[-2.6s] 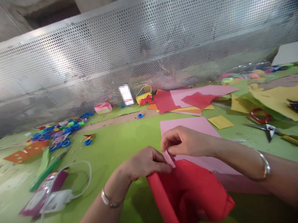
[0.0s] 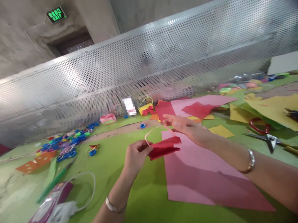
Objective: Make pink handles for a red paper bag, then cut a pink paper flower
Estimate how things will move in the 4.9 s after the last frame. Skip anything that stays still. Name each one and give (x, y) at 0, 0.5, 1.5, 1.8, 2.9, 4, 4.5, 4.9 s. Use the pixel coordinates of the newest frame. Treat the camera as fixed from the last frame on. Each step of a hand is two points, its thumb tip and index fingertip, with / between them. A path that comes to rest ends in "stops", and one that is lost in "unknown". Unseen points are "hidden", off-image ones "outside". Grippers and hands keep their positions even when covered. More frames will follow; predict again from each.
red paper bag with pink handle: (164, 148) (163, 148) (157, 142) (159, 141) (161, 143) (136, 140) (127, 139) (127, 139)
large pink paper sheet: (205, 170) (205, 170) (205, 170) (205, 170) (205, 170) (205, 170) (205, 170) (183, 202)
left hand: (152, 148)/(153, 146) (156, 156)/(156, 142) (153, 145)/(153, 141) (155, 144)/(156, 145) (157, 145)/(155, 142) unknown
right hand: (172, 123)/(163, 116) (172, 140)/(164, 142) (165, 136)/(164, 128) (165, 138)/(164, 134) (164, 134)/(170, 136) (173, 137)/(165, 137) (200, 145)/(191, 139) (203, 187)/(187, 173)

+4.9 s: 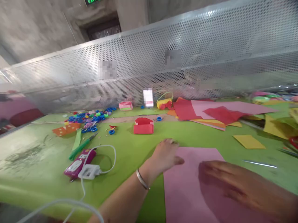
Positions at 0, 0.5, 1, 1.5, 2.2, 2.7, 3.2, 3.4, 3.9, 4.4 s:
large pink paper sheet: (198, 189) (207, 192) (212, 184) (211, 179) (206, 177) (207, 175) (208, 180) (208, 178) (208, 178) (207, 180)
left hand: (186, 163)/(181, 147) (184, 165)/(177, 149) (174, 146)/(177, 148) (170, 143)/(176, 145) (170, 145)/(176, 149) (166, 144)/(174, 149) unknown
right hand: (217, 184)/(200, 168) (206, 155)/(205, 152) (202, 142)/(201, 146) (200, 141)/(197, 145) (200, 142)/(202, 148) (199, 142)/(201, 147) (199, 142)/(205, 150) (200, 142)/(205, 150) (202, 145)/(202, 151) (201, 147)/(202, 151)

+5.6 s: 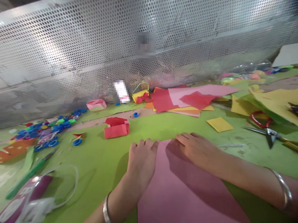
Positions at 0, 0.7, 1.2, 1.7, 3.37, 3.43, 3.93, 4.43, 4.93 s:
large pink paper sheet: (182, 186) (189, 187) (188, 190) (193, 192) (196, 192) (196, 192) (195, 196) (201, 196) (181, 195)
left hand: (147, 151)/(156, 143) (148, 149)/(148, 146) (153, 151)/(155, 151) (150, 151)/(154, 153) (156, 158)/(162, 151) (157, 157)/(162, 152) (133, 165)/(133, 173) (153, 157)/(151, 157) (152, 150)/(152, 154)
right hand: (183, 145)/(180, 149) (181, 141)/(178, 143) (178, 143)/(180, 145) (191, 137)/(191, 142) (207, 150)/(204, 158) (199, 147)/(194, 152) (186, 160)/(180, 161) (179, 147)/(180, 151) (184, 151)/(184, 151)

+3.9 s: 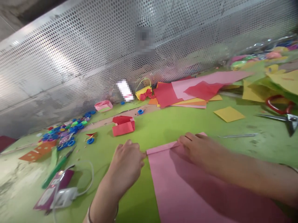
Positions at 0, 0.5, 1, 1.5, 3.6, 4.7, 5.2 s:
large pink paper sheet: (203, 186) (208, 185) (188, 185) (181, 180) (203, 199) (183, 179) (183, 152)
left hand: (140, 158)/(140, 166) (159, 150)/(157, 151) (158, 144)/(157, 148) (151, 137)/(152, 139) (177, 162)/(174, 172) (148, 135)/(145, 136) (146, 134)/(143, 124)
right hand: (192, 153)/(186, 154) (184, 140)/(186, 144) (190, 144)/(190, 144) (195, 145)/(198, 141) unknown

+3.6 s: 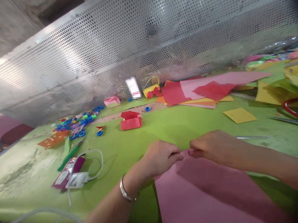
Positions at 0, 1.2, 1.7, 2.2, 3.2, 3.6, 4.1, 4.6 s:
large pink paper sheet: (207, 192) (188, 173) (189, 149) (167, 155) (172, 142) (177, 145) (188, 147) (196, 147)
thin metal knife blade: (251, 138) (251, 138) (251, 138) (251, 138) (243, 129) (249, 129) (282, 203) (255, 209)
left hand: (183, 157)/(178, 166) (155, 130)/(152, 131) (153, 128)/(150, 120) (209, 191)/(204, 165) (208, 179)/(218, 160) (208, 185)/(231, 177) (219, 187)/(230, 193) (211, 185)/(245, 206)

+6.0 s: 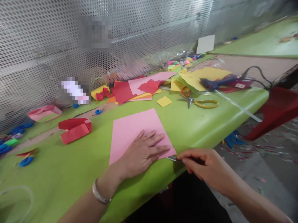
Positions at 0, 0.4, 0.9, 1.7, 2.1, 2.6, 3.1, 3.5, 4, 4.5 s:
large pink paper sheet: (140, 136) (140, 138) (141, 139) (149, 137) (147, 137) (146, 139) (148, 142) (147, 143) (144, 139) (142, 136)
thin metal knife blade: (174, 159) (165, 163) (165, 165) (174, 160) (173, 160) (154, 175) (153, 177) (138, 188) (158, 126) (161, 125)
left hand: (161, 156)/(170, 148) (155, 153)/(160, 147) (137, 164)/(141, 163) (155, 161)/(161, 157) (148, 168)/(155, 162) (151, 169)/(156, 161) (136, 176)/(140, 180) (137, 180)/(139, 179) (141, 164)/(140, 161) (141, 157)/(147, 161)
right hand: (182, 160)/(176, 162) (173, 164)/(166, 166) (173, 164)/(167, 166) (183, 161)/(176, 160) (182, 159)/(175, 160) (166, 173)/(158, 175) (166, 175)/(159, 178) (152, 184)/(145, 187) (171, 127)/(166, 128) (171, 147)/(165, 135)

